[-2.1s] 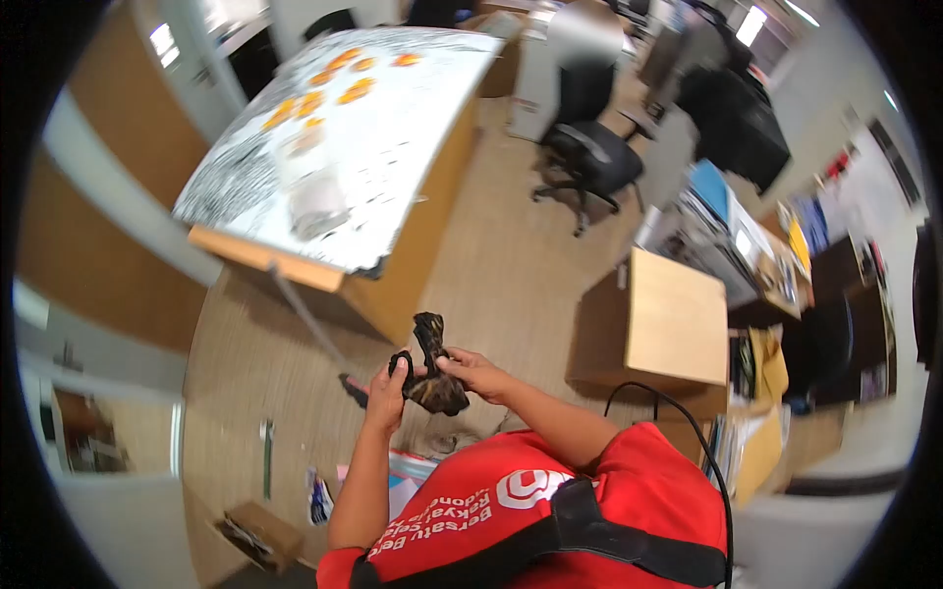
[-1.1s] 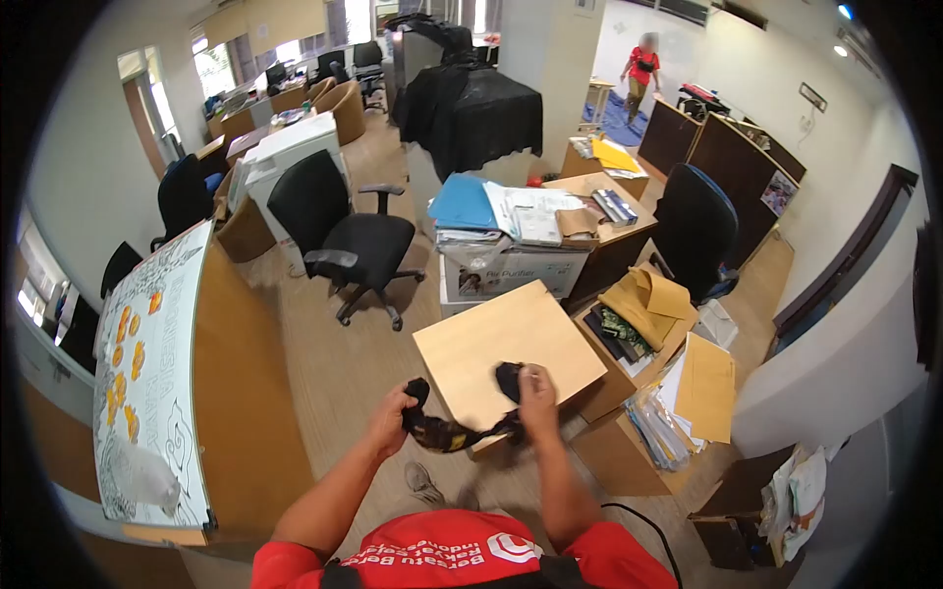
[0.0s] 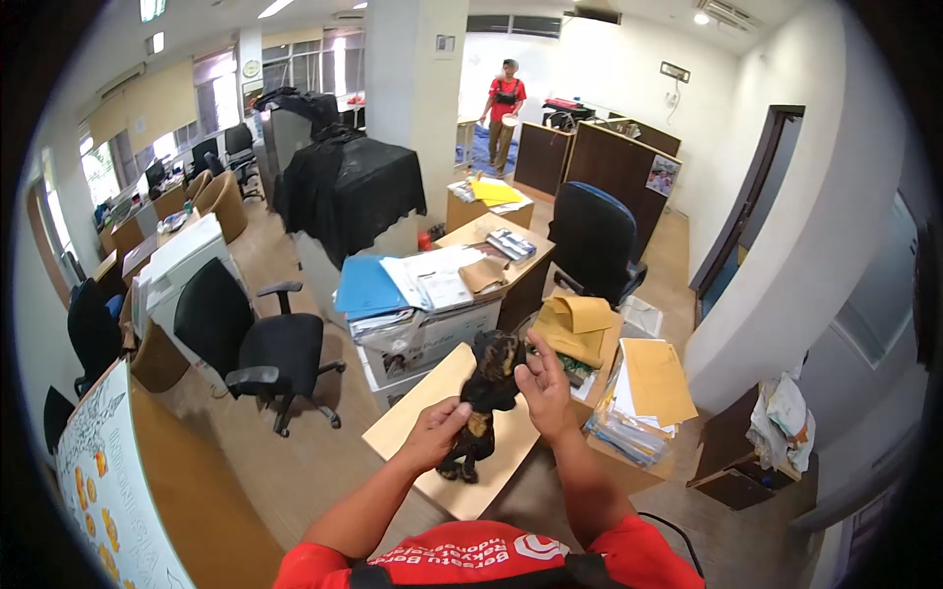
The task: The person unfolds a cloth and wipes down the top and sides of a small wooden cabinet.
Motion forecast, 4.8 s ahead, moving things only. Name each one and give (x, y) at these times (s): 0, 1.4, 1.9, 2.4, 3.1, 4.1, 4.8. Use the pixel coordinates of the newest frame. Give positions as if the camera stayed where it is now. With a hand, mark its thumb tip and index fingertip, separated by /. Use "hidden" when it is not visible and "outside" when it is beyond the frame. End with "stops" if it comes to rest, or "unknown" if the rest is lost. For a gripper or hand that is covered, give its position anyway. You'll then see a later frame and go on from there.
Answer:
black cloth with gold pattern: (485, 401) (482, 424) (488, 402) (491, 391) (522, 407) (491, 424) (491, 355)
left hand: (472, 409)/(484, 409) (480, 442)/(468, 406) (458, 384)/(447, 377) (462, 362)/(452, 364) (497, 390)/(517, 411) (460, 401)/(454, 383) (461, 268)/(455, 256)
right hand: (513, 372)/(526, 336) (497, 419)/(507, 367) (539, 357)/(541, 355) (555, 328)/(542, 332) (548, 346)/(533, 349) (549, 383)/(542, 366) (582, 255)/(575, 252)

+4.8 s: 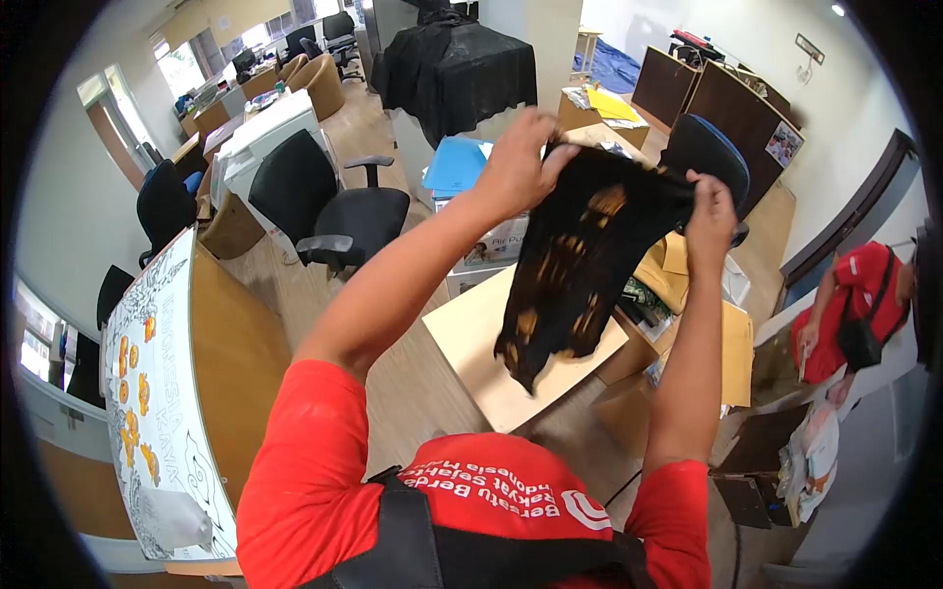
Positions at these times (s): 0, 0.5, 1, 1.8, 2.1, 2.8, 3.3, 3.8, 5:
black cloth with gold pattern: (579, 258) (615, 249) (503, 338) (545, 281) (457, 343) (532, 300) (486, 348) (486, 333) (487, 310)
left hand: (567, 151)/(563, 137) (567, 260)/(545, 247) (494, 394)/(494, 392) (420, 483)/(413, 489) (418, 422)/(412, 423) (421, 316)/(417, 325) (423, 314)/(428, 319) (427, 314)/(431, 320) (445, 327)/(424, 337)
right hand: (702, 179)/(694, 174) (716, 222)/(699, 212) (563, 338)/(557, 339) (531, 274)/(542, 259) (455, 361)/(451, 338) (521, 312)/(522, 304) (481, 362)/(473, 347) (473, 350)/(466, 332) (475, 326)/(462, 307)

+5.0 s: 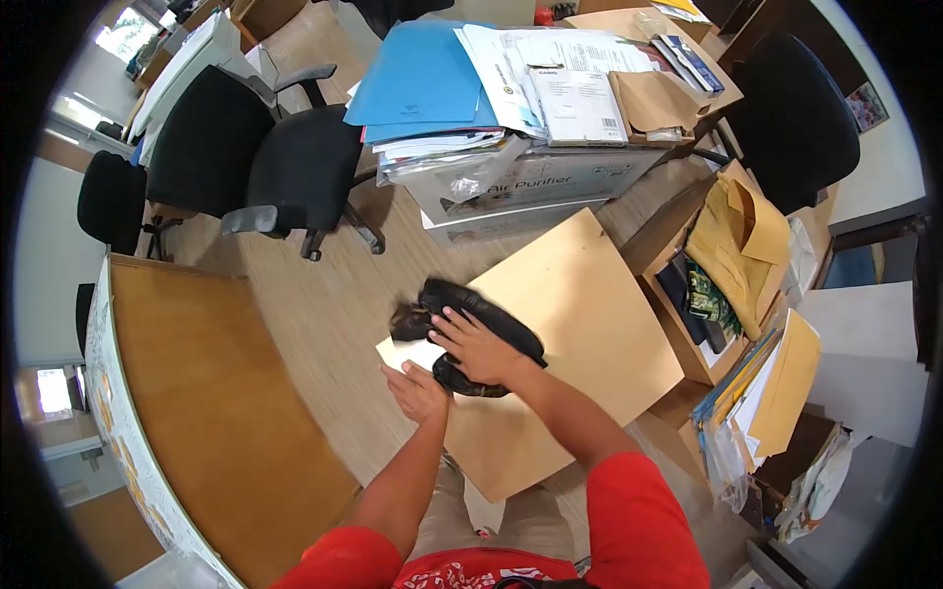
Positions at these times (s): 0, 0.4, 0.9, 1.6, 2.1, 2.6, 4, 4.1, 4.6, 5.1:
black cloth with gold pattern: (474, 336) (565, 280) (609, 296) (593, 412) (615, 428) (606, 299) (444, 313) (489, 304) (585, 329) (623, 407)
small light wooden cabinet: (536, 353) (536, 353) (536, 353) (536, 353) (536, 353) (536, 353) (523, 382) (523, 378) (504, 386) (515, 386)
left hand: (410, 366)/(384, 372) (413, 353)/(378, 366) (416, 345)/(378, 356) (412, 340)/(374, 345) (417, 340)/(378, 342) (424, 341)/(376, 341) (406, 351)/(371, 342) (407, 346)/(370, 342) (408, 343)/(374, 338) (424, 343)/(378, 334)
right hand: (456, 363)/(433, 335) (515, 287)/(536, 249) (581, 289)/(604, 258) (569, 412)/(601, 392) (585, 420)/(614, 409) (619, 272)/(631, 257) (400, 325)/(393, 305) (465, 309)/(465, 292) (529, 337)/(554, 304) (622, 394)/(649, 385)

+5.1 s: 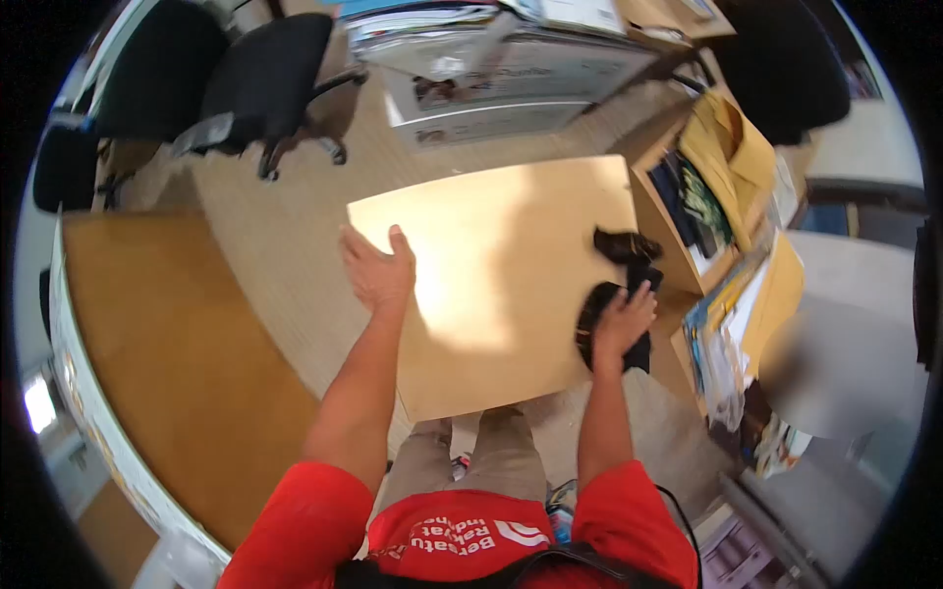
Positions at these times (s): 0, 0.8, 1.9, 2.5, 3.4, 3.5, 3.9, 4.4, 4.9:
black cloth with gold pattern: (619, 306) (627, 306) (540, 226) (525, 259) (513, 342) (505, 385) (480, 373) (421, 360) (397, 297)
small light wooden cabinet: (501, 283) (507, 278) (425, 295) (401, 275) stops
left hand: (400, 231)/(347, 227) (429, 283)/(387, 247) (434, 387)/(436, 346) (430, 382)/(430, 340) (428, 379)/(424, 338) (428, 380)/(426, 339) (415, 362)/(414, 326) (343, 335)/(331, 304) (347, 339)/(314, 303)
right hand: (618, 291)/(645, 284) (647, 299)/(668, 303) (550, 208)/(574, 193) (521, 238)/(540, 226) (485, 359)/(511, 338) (486, 406)/(508, 389) (435, 415)/(431, 388) (378, 411)/(371, 379) (358, 339)/(348, 300)

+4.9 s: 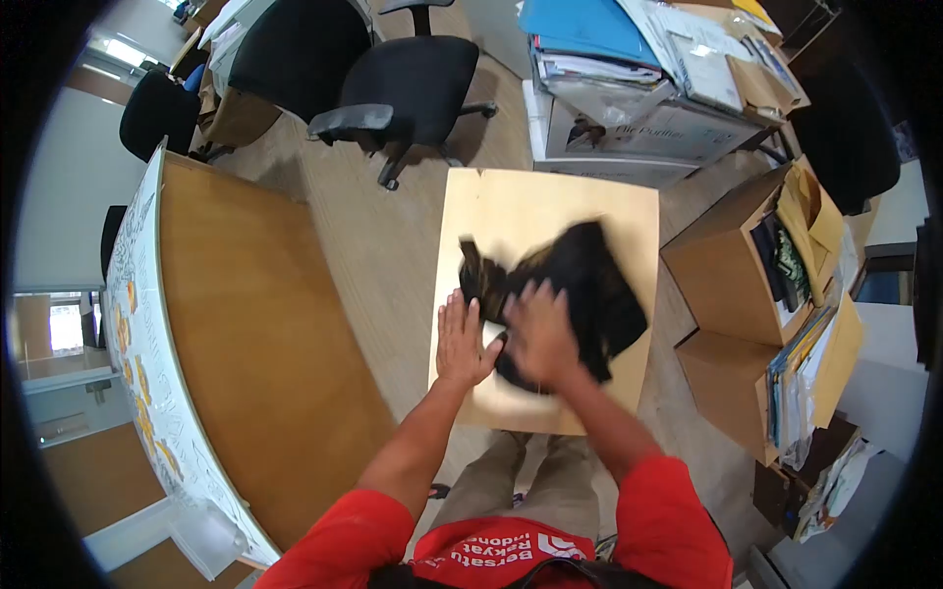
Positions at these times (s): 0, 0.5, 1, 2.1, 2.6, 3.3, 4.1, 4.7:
black cloth with gold pattern: (563, 305) (550, 309) (595, 338) (634, 345) (679, 379) (633, 305) (507, 236) (534, 210)
left hand: (501, 339)/(475, 298) (494, 329)/(444, 284) (473, 312)/(451, 277) (515, 346)/(491, 304) (513, 344)/(491, 305) stops
right hand: (514, 339)/(515, 300) (495, 327)/(504, 290) (541, 321)/(564, 294) (634, 354)/(651, 330) (695, 390)/(696, 387) (601, 302)/(624, 268) (485, 242)/(479, 205) (511, 170)/(519, 150)

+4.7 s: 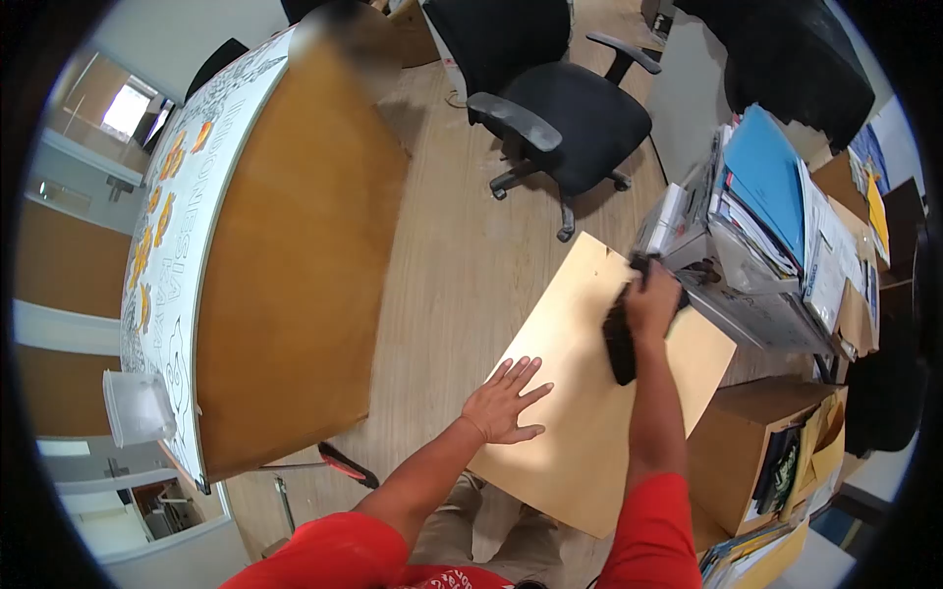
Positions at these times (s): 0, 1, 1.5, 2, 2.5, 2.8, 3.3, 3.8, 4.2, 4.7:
black cloth with gold pattern: (634, 321) (670, 341) (644, 328) (698, 354) (625, 499) (678, 412) (600, 523) (633, 481) (581, 539) (512, 489)
right hand: (637, 274)/(654, 261) (675, 290)/(685, 296) (644, 284)/(656, 278) (730, 316)/(737, 328) (648, 482)/(656, 476) (712, 372)/(716, 377) (624, 499)/(640, 492) (666, 454)/(673, 450) (620, 549)/(602, 539) (553, 499)/(534, 488)

